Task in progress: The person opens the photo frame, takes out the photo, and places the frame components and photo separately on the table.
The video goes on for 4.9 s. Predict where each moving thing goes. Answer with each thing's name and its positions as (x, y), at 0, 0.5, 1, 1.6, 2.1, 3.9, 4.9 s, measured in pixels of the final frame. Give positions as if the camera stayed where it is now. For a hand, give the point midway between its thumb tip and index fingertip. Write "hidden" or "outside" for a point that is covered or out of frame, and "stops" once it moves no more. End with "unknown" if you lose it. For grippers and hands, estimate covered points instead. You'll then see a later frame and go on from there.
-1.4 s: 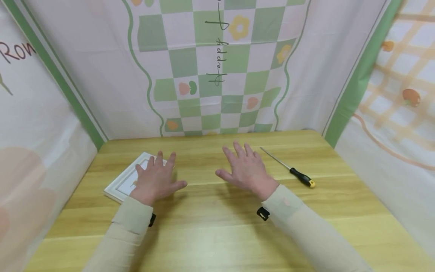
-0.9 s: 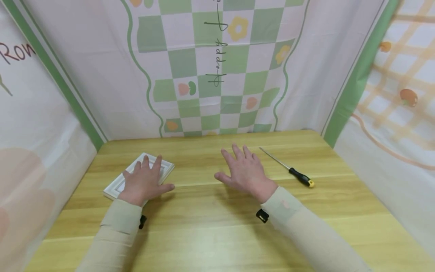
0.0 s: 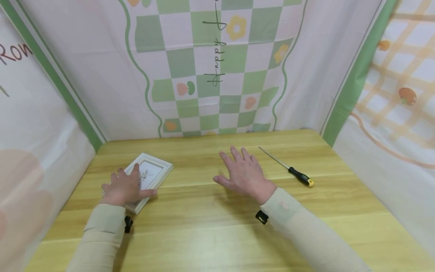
white photo frame: (139, 181) (140, 181) (143, 181) (149, 181) (152, 181) (165, 181) (171, 181)
left hand: (156, 179) (152, 181) (155, 181) (161, 182) (163, 183) (173, 184) (177, 187)

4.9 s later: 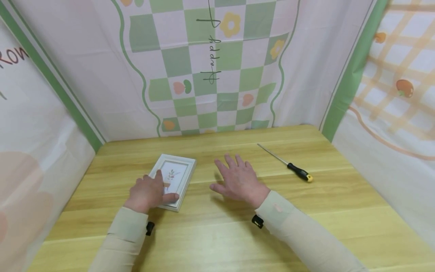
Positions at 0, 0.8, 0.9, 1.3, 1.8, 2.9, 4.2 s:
white photo frame: (169, 180) (175, 179) (175, 179) (178, 178) (181, 178) (188, 177) (199, 176)
left hand: (176, 185) (179, 196) (179, 197) (181, 196) (184, 196) (187, 194) (190, 191)

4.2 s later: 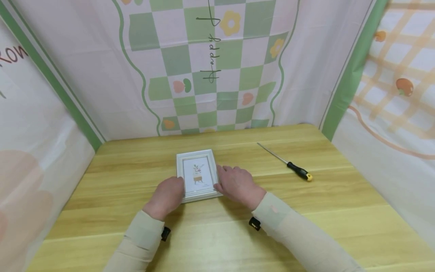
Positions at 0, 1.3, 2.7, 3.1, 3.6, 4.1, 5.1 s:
white photo frame: (198, 175) (203, 176) (211, 180) (213, 183) (215, 185) (217, 183) (217, 180)
left hand: (190, 190) (197, 192) (202, 195) (203, 193) (205, 192) (207, 192) (209, 192)
right hand: (226, 178) (233, 182) (242, 181) (245, 182) (247, 184) (248, 182) (242, 168)

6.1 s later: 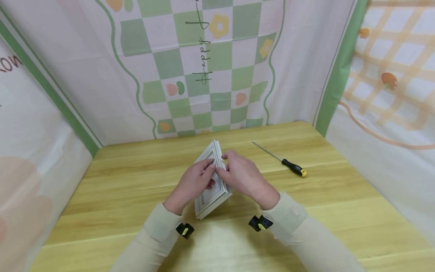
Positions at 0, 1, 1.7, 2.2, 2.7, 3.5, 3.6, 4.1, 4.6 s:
white photo frame: (212, 178) (212, 176) (211, 176) (204, 177) (201, 177) (199, 178) (199, 179) (202, 180) (204, 181)
left hand: (224, 162) (225, 161) (220, 161) (214, 162) (211, 165) (200, 166) (199, 167) (198, 173) (198, 177)
right hand: (229, 163) (226, 159) (220, 158) (214, 161) (211, 163) (219, 168) (221, 170) (228, 178) (232, 181)

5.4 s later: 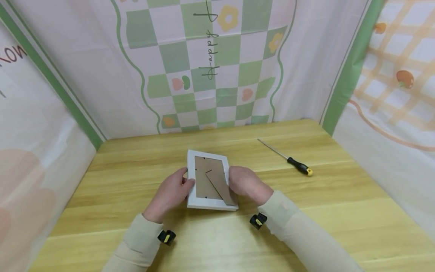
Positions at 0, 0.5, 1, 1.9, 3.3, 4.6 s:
white photo frame: (211, 180) (212, 182) (214, 183) (215, 186) (220, 186) (220, 186)
left hand: (203, 176) (204, 180) (206, 185) (204, 193) (209, 192) (210, 187)
right hand: (240, 180) (244, 182) (245, 183) (247, 184) (251, 182) (251, 182)

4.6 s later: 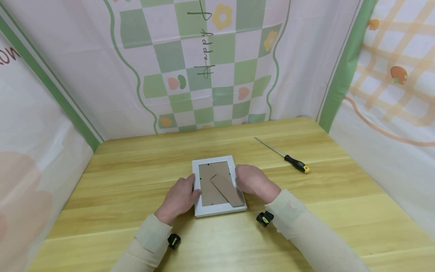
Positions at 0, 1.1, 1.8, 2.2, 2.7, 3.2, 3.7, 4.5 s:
screwdriver with black and yellow handle: (284, 156) (284, 156) (283, 156) (284, 159) (283, 159) (281, 155) (264, 154) (245, 175)
left hand: (207, 186) (210, 188) (215, 191) stops
right hand: (249, 180) (287, 160) (295, 164) (296, 164) (296, 164) (294, 161) (276, 157) (252, 176)

